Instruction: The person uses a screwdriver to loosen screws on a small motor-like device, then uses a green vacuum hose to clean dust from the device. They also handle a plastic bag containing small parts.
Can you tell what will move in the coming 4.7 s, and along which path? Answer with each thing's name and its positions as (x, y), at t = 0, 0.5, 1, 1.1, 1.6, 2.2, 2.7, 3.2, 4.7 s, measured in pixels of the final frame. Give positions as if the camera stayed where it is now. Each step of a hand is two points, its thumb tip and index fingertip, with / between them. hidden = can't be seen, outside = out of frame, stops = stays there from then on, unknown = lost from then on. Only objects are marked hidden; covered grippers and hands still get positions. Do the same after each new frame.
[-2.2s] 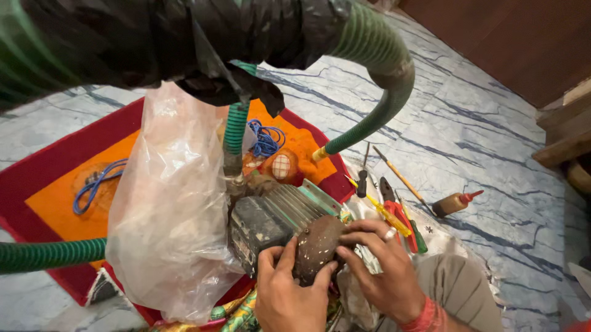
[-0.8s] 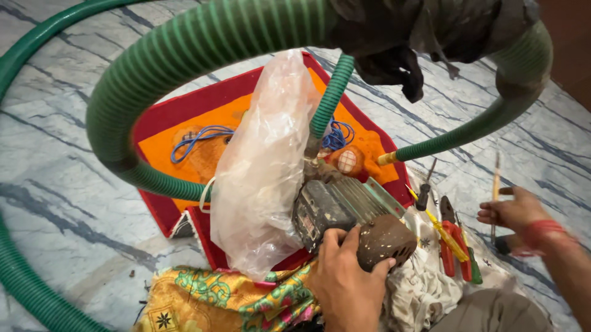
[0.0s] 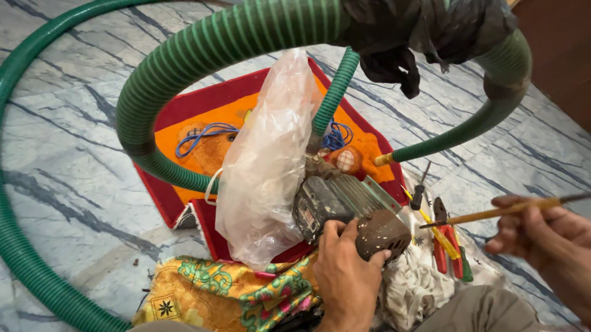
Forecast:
long yellow-handled screwdriver: (508, 210) (502, 190) (496, 182) (495, 180) (450, 152) (418, 149) (410, 150) (399, 149) (385, 146)
right hand: (531, 206)/(499, 202) (542, 167)/(510, 180) (480, 180)/(476, 181) (472, 187)/(469, 182) (429, 167)/(427, 159) (400, 170)/(399, 163) (393, 169)/(394, 162) (373, 179)/(386, 163) (370, 180)/(378, 170)

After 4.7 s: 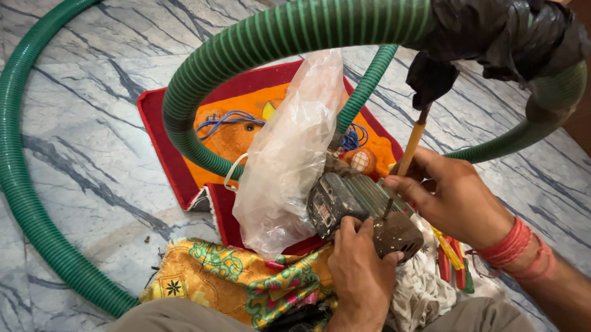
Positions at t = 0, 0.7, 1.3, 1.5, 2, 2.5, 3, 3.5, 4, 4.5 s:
long yellow-handled screwdriver: (411, 149) (421, 146) (426, 144) (419, 141) (424, 141) (423, 137) (426, 142) (431, 154) (429, 154) (423, 165)
right hand: (389, 183)/(398, 174) (401, 175)/(396, 173) (398, 172)/(396, 166) (403, 176)/(396, 172) (394, 176)/(400, 167) (401, 168)/(404, 169) (405, 173)/(400, 168) (395, 183)/(409, 175) (402, 188)/(398, 181) (388, 189)/(401, 184)

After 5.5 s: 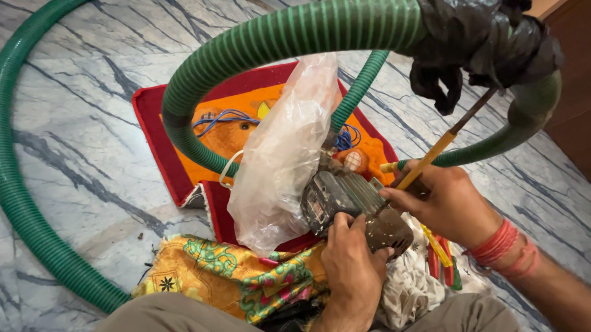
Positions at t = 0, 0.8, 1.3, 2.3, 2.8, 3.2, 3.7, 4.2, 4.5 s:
long yellow-handled screwdriver: (428, 160) (429, 167) (434, 165) (493, 180) (465, 171) (458, 158) (471, 161) (563, 107) (566, 104)
left hand: (389, 254)/(363, 218) (391, 257)/(365, 221) (390, 254)/(366, 219) (392, 260)/(370, 227) (393, 256)/(366, 219) (395, 255)/(368, 218) (395, 253)/(366, 217) (397, 248)/(365, 209) (368, 81)/outside
right hand: (386, 196)/(396, 180) (392, 200)/(384, 193) (391, 199)/(398, 188) (461, 151)/(441, 133) (426, 206)/(419, 195) (412, 191)/(414, 178) (428, 187)/(428, 179) (510, 123)/(500, 127) (511, 124)/(500, 127)

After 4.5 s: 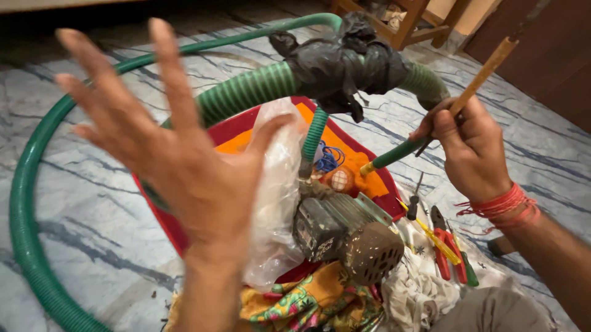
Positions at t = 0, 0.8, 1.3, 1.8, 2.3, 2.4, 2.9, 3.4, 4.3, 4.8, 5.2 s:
long yellow-handled screwdriver: (479, 80) (429, 141) (415, 155) (395, 166) (392, 162) (393, 164) (392, 168) (384, 168) (362, 179) (377, 184) (365, 185)
green ribbed hose with black plastic-wrapped joint: (342, 66) (285, 54) (332, 63) (344, 66) (339, 69) (341, 71) (330, 70) (327, 70) (328, 70) (323, 74) (342, 68)
left hand: (280, 127)/(170, 49) (226, 90)/(200, 59) (296, 134)/(243, 71) (337, 166)/(294, 76) (304, 140)/(343, 75) (296, 142)/(345, 77) (277, 138)/(336, 77) (277, 139)/(332, 77) (284, 131)/(329, 70) (275, 137)/(324, 70) (320, 146)/(334, 106)
right hand: (439, 111)/(433, 115) (403, 176)/(399, 173) (383, 196)/(388, 179) (372, 207)/(378, 184) (371, 205)/(373, 178) (370, 206)/(374, 180) (366, 210)/(369, 185) (362, 211)/(365, 187) (352, 228)/(351, 215) (357, 230)/(366, 215) (356, 223)/(360, 209)

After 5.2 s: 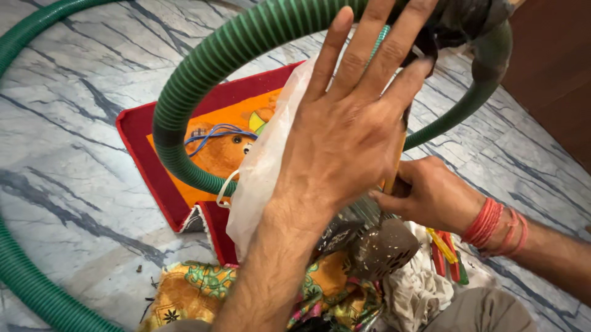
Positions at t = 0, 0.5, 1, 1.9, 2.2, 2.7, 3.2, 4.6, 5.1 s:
long yellow-handled screwdriver: (396, 161) (397, 162) (400, 162) (399, 167) (402, 167) (405, 166) (391, 176) (379, 167) (414, 170)
green ribbed hose with black plastic-wrapped joint: (448, 14) (443, 3) (423, 11) (434, 2) (442, 6) outside (431, 67) (392, 291) (428, 11)
left hand: (399, 98)/(431, 54) (436, 120)/(406, 95) (436, 112)/(402, 102) (437, 144)/(407, 125) (443, 149)/(411, 130) (439, 138)/(415, 131) (429, 140)/(399, 133) (449, 320)/(516, 164) (450, 45)/(439, 42)
right hand: (379, 198)/(384, 185) (377, 194)/(386, 191) (396, 193)/(370, 186) (388, 202)/(383, 189) (388, 201)/(383, 184) (390, 204)/(382, 200) (377, 211)/(374, 213) (368, 227)/(364, 222) (384, 204)/(377, 200)

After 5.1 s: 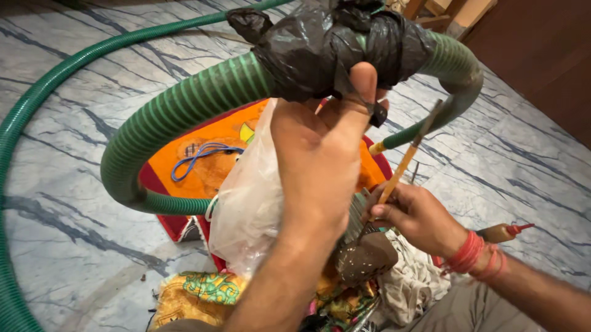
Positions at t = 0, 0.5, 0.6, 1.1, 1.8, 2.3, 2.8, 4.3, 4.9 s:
long yellow-handled screwdriver: (400, 172) (466, 236) (433, 236) (425, 215) (428, 182) (416, 179) (420, 182) (495, 183) (454, 156)
green ribbed hose with black plastic-wrapped joint: (342, 53) (346, 12) (346, 0) (384, 18) (428, 29) (412, 71) (422, 93) stops
left hand: (370, 77)/(365, 72) (370, 8)/(358, 11) outside (294, 79)/(250, 80) (267, 186)/(237, 200) (280, 247)/(253, 279) (411, 258)/(375, 190) (401, 240)/(364, 199) (400, 236)/(362, 203)
right hand: (375, 209)/(369, 206) (406, 252)/(445, 239) (382, 255)/(431, 240) (374, 240)/(417, 227) (401, 220)/(420, 194) (399, 222)/(417, 191) (402, 226)/(420, 194) (447, 205)/(426, 194) (428, 199)/(417, 187)

